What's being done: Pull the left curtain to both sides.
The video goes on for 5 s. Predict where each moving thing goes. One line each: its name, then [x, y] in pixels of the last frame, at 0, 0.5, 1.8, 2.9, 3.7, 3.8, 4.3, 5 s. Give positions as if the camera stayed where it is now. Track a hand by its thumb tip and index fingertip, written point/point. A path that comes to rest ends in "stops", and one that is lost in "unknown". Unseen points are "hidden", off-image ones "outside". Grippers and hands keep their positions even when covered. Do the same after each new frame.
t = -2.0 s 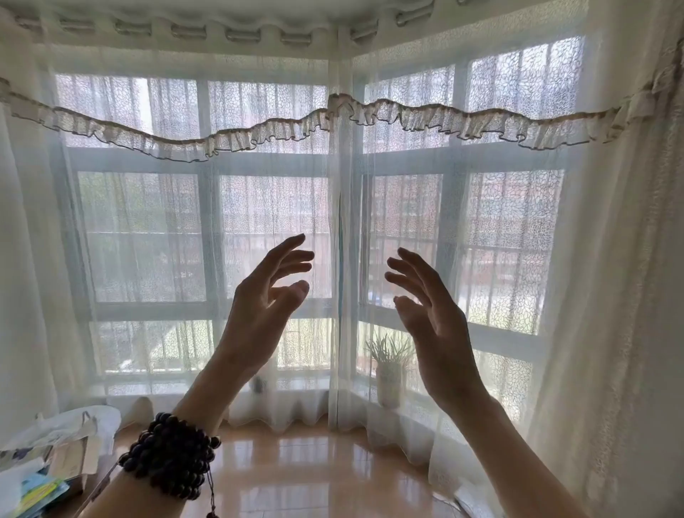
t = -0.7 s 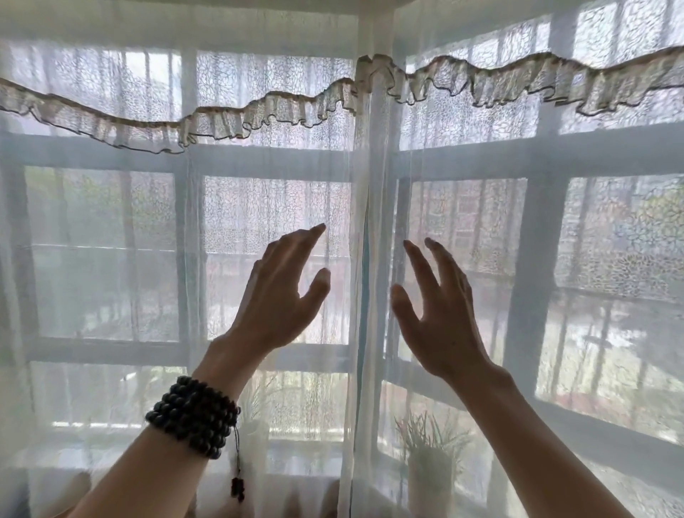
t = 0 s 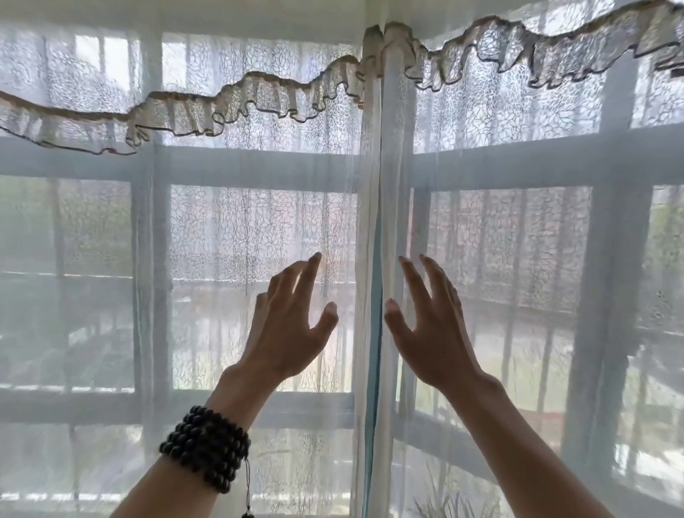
sheer lace curtain with ruffle: [187, 267] [187, 267] [279, 209] [228, 186] [199, 167] [189, 169] [147, 171] [97, 180]
left hand: [334, 302]/[316, 250] [360, 258]/[336, 225] [341, 239]/[310, 208] [260, 221]/[234, 198] [227, 210]/[194, 181] [215, 216]/[184, 182] [162, 221]/[124, 187] [109, 223]/[67, 190]
right hand: [389, 300]/[401, 255] [368, 246]/[376, 220] [323, 209]/[347, 190] [262, 178]/[273, 167] [227, 174]/[227, 160] [211, 165]/[219, 152] [138, 162]/[178, 148] [72, 167]/[112, 151]

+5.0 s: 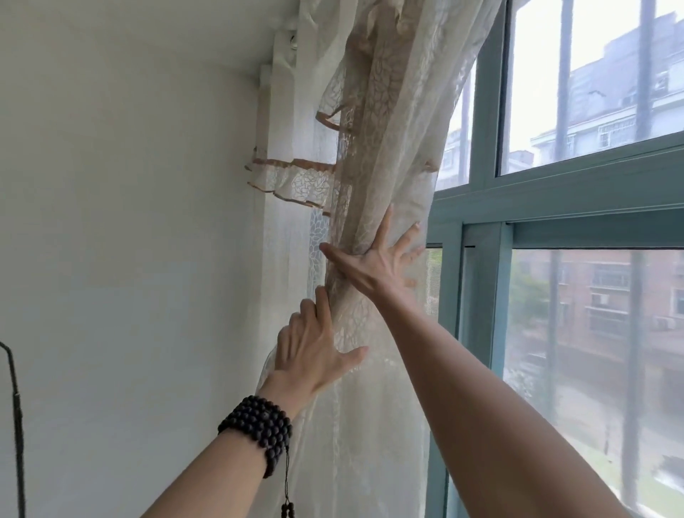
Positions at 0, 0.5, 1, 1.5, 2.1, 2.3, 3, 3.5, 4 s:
sheer lace curtain with ruffle: [358, 262] [324, 257] [295, 249] [295, 248] [272, 255] [265, 252] [261, 252] [260, 255] [256, 250]
left hand: [368, 343]/[317, 282] [329, 310]/[296, 283] [304, 297]/[274, 258] [303, 292]/[283, 252] [278, 292]/[260, 261] [270, 290]/[253, 259] [265, 286]/[252, 260] [262, 290]/[250, 263] [258, 290]/[247, 269]
right hand: [319, 245]/[390, 203] [299, 238]/[352, 214] [273, 236]/[320, 218] [276, 232]/[316, 215] [254, 242]/[285, 229] [248, 243]/[278, 230] [247, 244]/[269, 234] [247, 245]/[264, 236] [257, 233]/[264, 212]

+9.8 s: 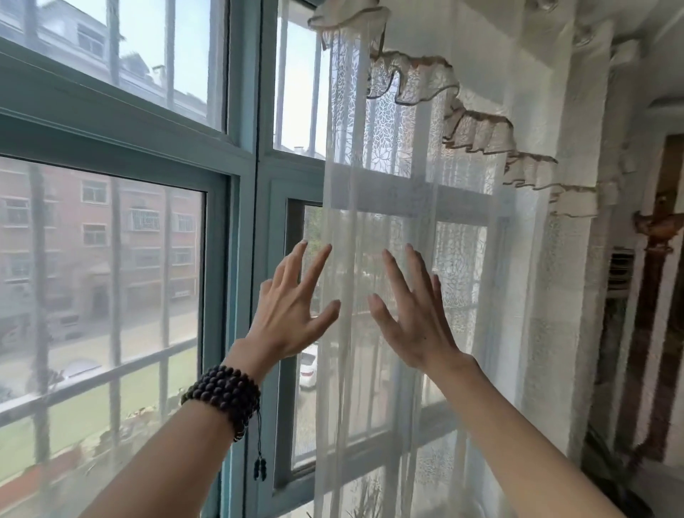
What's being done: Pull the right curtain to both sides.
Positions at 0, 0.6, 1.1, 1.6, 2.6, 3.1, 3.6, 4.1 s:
sheer lace curtain with ruffle: [460, 267] [403, 245] [410, 241] [416, 225] [463, 237] [488, 240] [507, 243] [517, 253]
left hand: [340, 300]/[326, 243] [358, 292]/[322, 247] [396, 291]/[358, 244] [404, 295]/[366, 249] [444, 295]/[421, 256] [487, 278]/[457, 241] [500, 282]/[466, 251] [519, 284]/[498, 252]
right hand: [374, 294]/[385, 251] [373, 267]/[383, 234] [382, 245]/[387, 213] [365, 226]/[379, 188] [444, 236]/[458, 189] [493, 228]/[494, 190] [504, 244]/[500, 209] [480, 230]/[508, 209]

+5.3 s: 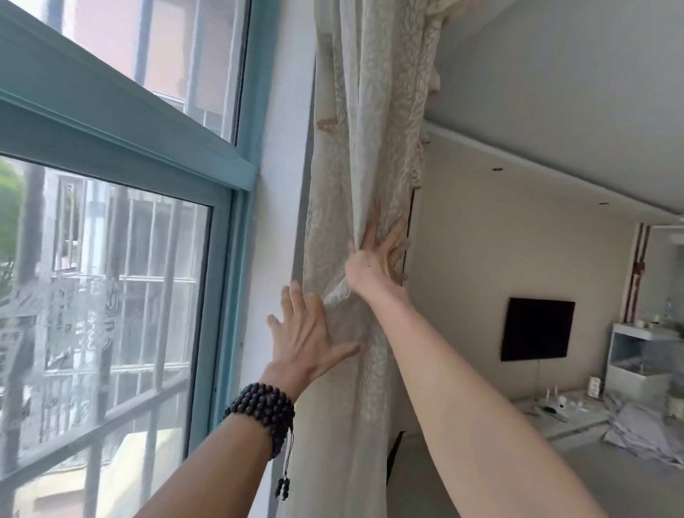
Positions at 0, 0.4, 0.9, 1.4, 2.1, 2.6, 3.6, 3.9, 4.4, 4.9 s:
sheer lace curtain with ruffle: [353, 267] [359, 264] [372, 261] [372, 254] [378, 256] [378, 258] [376, 259] [376, 272] stops
left hand: [365, 345]/[314, 310] [368, 323]/[329, 299] [389, 308]/[351, 291] [389, 308]/[359, 284] [387, 306]/[360, 277] [380, 311]/[355, 289] [363, 317]/[340, 265] [348, 321]/[330, 264] [330, 310]/[307, 249] [256, 318]/[229, 248]
right hand: [361, 247]/[384, 200] [362, 242]/[382, 204] [387, 250]/[400, 213] [376, 258]/[385, 226] [372, 238]/[393, 222] [352, 257]/[390, 228] [352, 277]/[399, 240] [346, 288]/[395, 245] [340, 291]/[387, 242] [275, 307]/[312, 248]

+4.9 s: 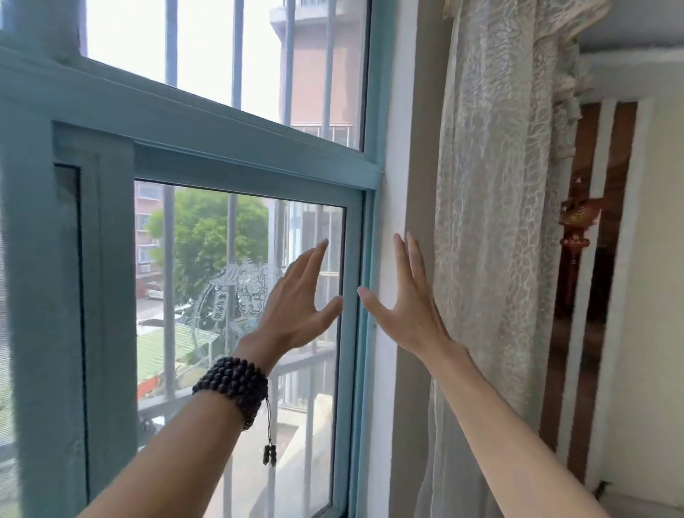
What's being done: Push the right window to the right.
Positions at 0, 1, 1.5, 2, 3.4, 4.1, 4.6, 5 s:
teal-framed sliding window pane: [13, 363] [13, 363] [13, 363] [13, 363] outside outside outside [23, 466]
left hand: [344, 295]/[324, 237] [134, 338]/[105, 265] [154, 348]/[106, 292] [158, 377]/[92, 338] [137, 400]/[84, 365] [143, 397]/[87, 362] [183, 387]/[141, 350] [213, 372]/[181, 331]
right hand: [360, 286]/[397, 233] [142, 314]/[178, 251] [159, 315]/[178, 258] [150, 338]/[130, 284] [145, 315]/[81, 283] [148, 292]/[78, 277] [183, 298]/[128, 275] [205, 296]/[179, 276]

